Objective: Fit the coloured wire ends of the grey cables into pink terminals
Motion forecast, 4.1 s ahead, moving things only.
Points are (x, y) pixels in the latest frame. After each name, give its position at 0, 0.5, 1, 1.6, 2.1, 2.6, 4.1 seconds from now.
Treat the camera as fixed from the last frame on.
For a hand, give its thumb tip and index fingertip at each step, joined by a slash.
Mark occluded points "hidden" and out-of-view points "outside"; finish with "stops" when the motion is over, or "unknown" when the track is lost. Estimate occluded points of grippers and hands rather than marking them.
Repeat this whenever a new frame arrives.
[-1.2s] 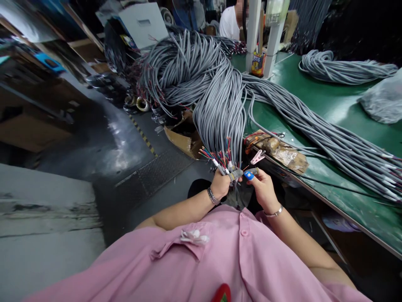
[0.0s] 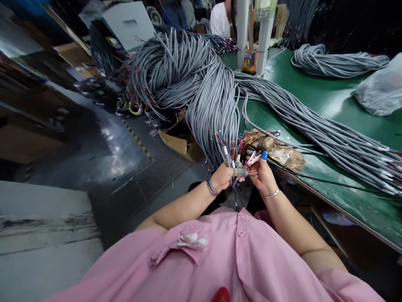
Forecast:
bunch of grey cables with coloured wire ends: (231, 161) (229, 166) (228, 163) (229, 164) (224, 168) (228, 167) (223, 173)
left hand: (248, 173)/(243, 173) (248, 176)/(242, 178) (246, 170)/(241, 173) (249, 172)/(241, 175) (242, 171)/(240, 174) (247, 170)/(243, 175) (241, 176)/(239, 180)
right hand: (261, 154)/(248, 157) (266, 155)/(251, 160) (259, 155)/(253, 160) (263, 153)/(254, 157) (263, 154)/(252, 157) (258, 155)/(252, 158) (243, 174)/(243, 175)

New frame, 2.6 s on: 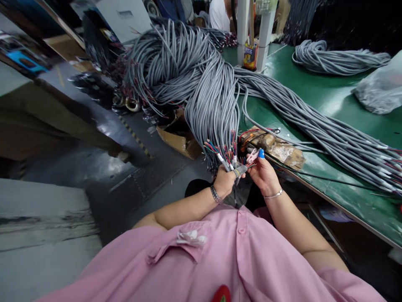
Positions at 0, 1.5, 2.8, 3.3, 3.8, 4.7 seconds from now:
left hand: (246, 168)/(242, 172) (240, 174)/(238, 177) (248, 171)/(242, 172) (245, 167)/(242, 172) (242, 169)/(239, 172) (242, 167)/(240, 170)
right hand: (258, 153)/(252, 155) (242, 171)/(243, 173) (265, 150)/(253, 159) (260, 151)/(254, 156) (262, 152)/(255, 155) (266, 151)/(253, 156)

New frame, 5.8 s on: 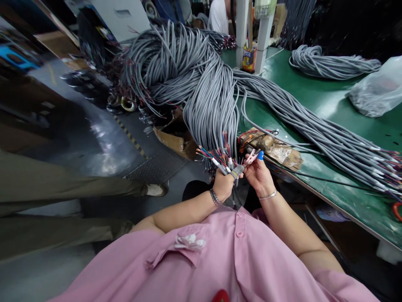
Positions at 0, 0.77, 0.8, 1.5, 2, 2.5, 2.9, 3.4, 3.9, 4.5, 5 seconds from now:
bunch of grey cables with coloured wire ends: (225, 167) (228, 175) (227, 175) (221, 170) (220, 168) (223, 165) (223, 166) (221, 164) (225, 167) (219, 170) (220, 174)
left hand: (242, 167)/(241, 171) (246, 182)/(243, 182) (247, 183)/(243, 183) (240, 172)/(238, 177) (239, 168)/(236, 174) (241, 166)/(238, 171) (241, 168)/(238, 171) (241, 163)/(237, 167) (243, 166)/(240, 169) (236, 171)/(234, 172) (238, 187)/(240, 171)
right hand: (257, 153)/(253, 156) (243, 174)/(243, 175) (243, 175)/(242, 175) (245, 174)/(245, 174) (264, 158)/(252, 164) (260, 151)/(253, 155) (266, 153)/(252, 157) (262, 151)/(254, 157) (260, 152)/(253, 155) (249, 171)/(247, 170) (243, 182)/(240, 175)

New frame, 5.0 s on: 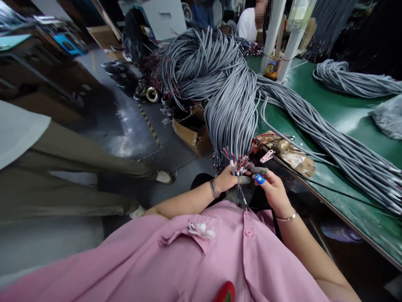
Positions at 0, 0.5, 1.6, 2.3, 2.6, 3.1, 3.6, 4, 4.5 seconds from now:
bunch of grey cables with coloured wire ends: (236, 168) (218, 174) (238, 175) (235, 162) (238, 167) (240, 173) (241, 171) (241, 167) (240, 167)
left hand: (251, 182)/(254, 168) (237, 181)/(240, 175) (241, 193)/(239, 183) (252, 174)/(254, 167) (256, 177)/(257, 173) (250, 186)/(250, 180) (252, 182)/(248, 180) (252, 180)/(248, 178) (252, 180)/(250, 177)
right hand: (257, 178)/(254, 171) (266, 182)/(265, 179) (253, 186)/(250, 178) (243, 179)/(242, 179) (239, 184)/(239, 184) (255, 176)/(254, 177) (254, 177)/(255, 178) (251, 176)/(250, 177) (251, 173)/(252, 176)

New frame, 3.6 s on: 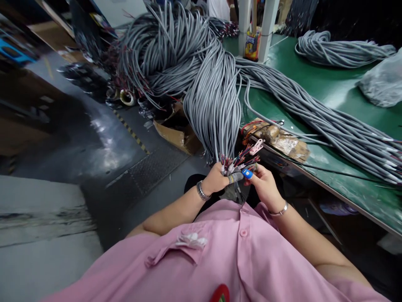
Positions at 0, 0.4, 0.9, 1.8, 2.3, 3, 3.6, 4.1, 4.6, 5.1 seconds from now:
bunch of grey cables with coloured wire ends: (230, 168) (229, 163) (228, 164) (225, 161) (225, 161) (232, 150) (237, 150) (231, 154) (234, 152) (235, 152)
left hand: (244, 178)/(239, 177) (242, 176)/(239, 174) (243, 177)/(240, 173) (243, 169)/(238, 172) (242, 168)/(238, 172) (244, 163)/(241, 165) (248, 163)/(245, 163) (248, 165)/(244, 168) (249, 162)/(244, 166) (251, 163)/(245, 167)
right hand: (245, 172)/(247, 173) (241, 172)/(241, 173) (241, 169)/(243, 172) (244, 165)/(244, 167) (243, 164)/(244, 166) (262, 147)/(254, 153) (264, 143)/(257, 148) stops

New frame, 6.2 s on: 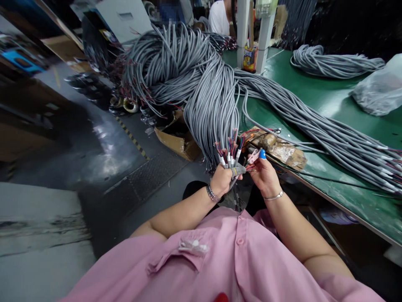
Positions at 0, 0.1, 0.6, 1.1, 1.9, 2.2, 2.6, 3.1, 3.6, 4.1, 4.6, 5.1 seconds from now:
bunch of grey cables with coloured wire ends: (229, 161) (230, 161) (226, 167) (227, 162) (228, 161) (229, 162) (227, 163) (228, 174) (234, 174) (231, 172) (225, 167) (224, 165)
left hand: (244, 169)/(241, 172) (245, 169)/(242, 172) (242, 171)/(238, 174) (243, 166)/(241, 168) (244, 166)/(241, 170) (244, 166)/(241, 170) (243, 169)/(240, 173) (245, 176)/(241, 182) (249, 186)/(244, 188) (248, 181)/(243, 185) (241, 173)/(238, 181) (240, 172)/(237, 178)
right hand: (260, 152)/(255, 155) (260, 151)/(255, 155) (261, 152)/(253, 157) (262, 151)/(255, 156) (260, 153)/(254, 154) (259, 153)/(255, 154) (264, 153)/(258, 159) (250, 169)/(250, 171) (244, 174)/(241, 174) (245, 174)/(246, 177) (244, 171)/(245, 172) (257, 167)/(253, 173)

